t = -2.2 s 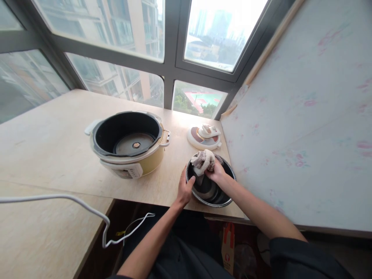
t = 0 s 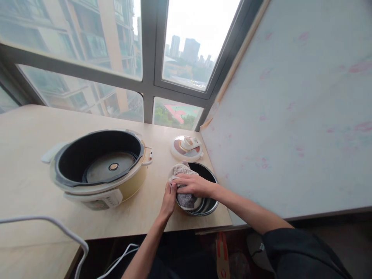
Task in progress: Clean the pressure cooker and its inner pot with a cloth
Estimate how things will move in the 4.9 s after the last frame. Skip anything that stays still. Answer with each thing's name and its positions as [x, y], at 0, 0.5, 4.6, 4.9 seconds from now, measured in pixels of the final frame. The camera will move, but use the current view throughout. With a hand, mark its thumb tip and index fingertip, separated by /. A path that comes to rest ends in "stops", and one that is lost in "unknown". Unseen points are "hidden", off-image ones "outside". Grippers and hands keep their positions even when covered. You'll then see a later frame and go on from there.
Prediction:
white and purple-gray cloth: [183, 184] [183, 199] [218, 214] [189, 222]
gold inner pot with black lining: [199, 191] [194, 190] [195, 197] [195, 197]
left hand: [173, 183]/[177, 178] [175, 184]/[176, 176] [172, 201]/[173, 191] [165, 224]/[161, 204]
right hand: [180, 190]/[176, 193] [190, 200]/[179, 193] [204, 212]/[206, 193] unknown

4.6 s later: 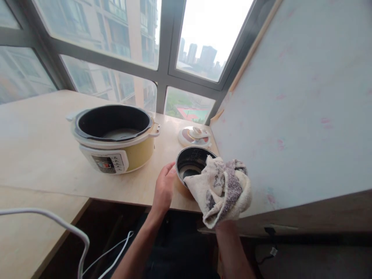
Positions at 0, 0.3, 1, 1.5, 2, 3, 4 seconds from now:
white and purple-gray cloth: [221, 190] [188, 187] [147, 182] [151, 180] [161, 182] [179, 161] [174, 167]
gold inner pot with black lining: [193, 169] [193, 169] [193, 169] [193, 169] [200, 173] [210, 187] [228, 190]
left hand: [174, 168]/[176, 164] [163, 181]/[162, 169] [148, 189]/[139, 173] [151, 179]/[143, 172] [159, 180]/[151, 176] [174, 169]/[172, 154] [173, 165]/[179, 165]

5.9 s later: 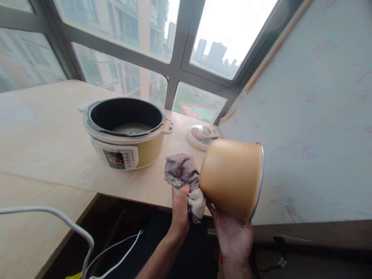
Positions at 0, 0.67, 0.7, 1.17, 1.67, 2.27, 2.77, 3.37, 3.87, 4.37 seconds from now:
white and purple-gray cloth: hidden [182, 182] [181, 182] [175, 179] [171, 175] [170, 174] [171, 174] [176, 179] [176, 181] [175, 178]
gold inner pot with black lining: [232, 181] [223, 179] [222, 179] [214, 177] [210, 175] [208, 175] [208, 172] [208, 168] stops
right hand: [245, 206]/[237, 192] [231, 204]/[234, 189] [230, 203]/[233, 188] [223, 195]/[225, 184] [217, 193]/[220, 185] [213, 193]/[217, 186] unknown

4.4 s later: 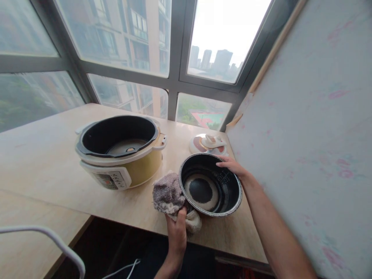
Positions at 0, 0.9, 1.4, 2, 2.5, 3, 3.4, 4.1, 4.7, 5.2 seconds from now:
white and purple-gray cloth: [171, 198] [179, 189] [179, 191] [172, 192] [172, 190] [172, 190] [171, 192] [171, 192] [175, 195] [176, 195]
left hand: [180, 206]/[173, 200] [190, 196]/[187, 190] [188, 200]/[186, 196] [177, 205]/[174, 197] [176, 204]/[175, 196] [177, 204]/[174, 195] [177, 204]/[175, 197] [177, 205]/[174, 196] [181, 210]/[180, 200] [183, 211]/[181, 203]
right hand: [216, 164]/[209, 156] [229, 193]/[242, 185] [233, 198]/[243, 190] [235, 205]/[238, 189] [235, 208]/[240, 193] [235, 205]/[240, 193] [235, 204]/[239, 192] [235, 203]/[239, 190] [243, 189]/[241, 188] [233, 201]/[236, 196]

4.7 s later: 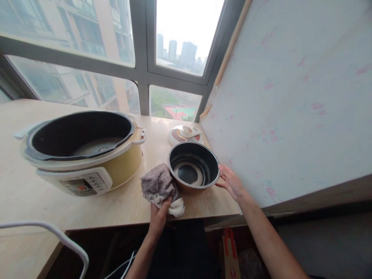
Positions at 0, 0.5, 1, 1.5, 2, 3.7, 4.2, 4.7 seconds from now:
white and purple-gray cloth: [161, 188] [163, 188] [185, 180] [193, 179] [203, 178] stops
gold inner pot with black lining: [194, 167] [195, 166] [219, 154] [224, 157] [174, 123] [75, 124] [90, 132] [91, 135]
left hand: [171, 196]/[167, 189] [172, 197]/[169, 191] [192, 188]/[186, 180] unknown
right hand: [218, 165]/[216, 166] [212, 177]/[214, 173] [238, 175]/[237, 172] [245, 177]/[242, 173] [197, 144]/[192, 140] [112, 123]/[116, 120] [119, 129]/[124, 129] unknown

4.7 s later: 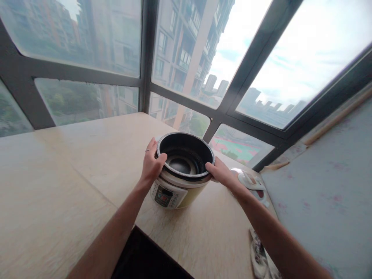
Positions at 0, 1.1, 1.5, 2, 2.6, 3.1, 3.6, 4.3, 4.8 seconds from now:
white and brown cooker lid: [250, 186] [250, 186] [250, 186] [250, 186] [250, 186] [250, 186] [245, 183] [246, 186] [261, 199]
left hand: [164, 154]/[157, 141] [163, 154]/[158, 140] [164, 154]/[160, 141] [164, 150]/[161, 142] [237, 203]/[243, 198] [212, 205]/[216, 207] [214, 197]/[217, 199] [215, 196]/[217, 199] [216, 218]/[219, 210]

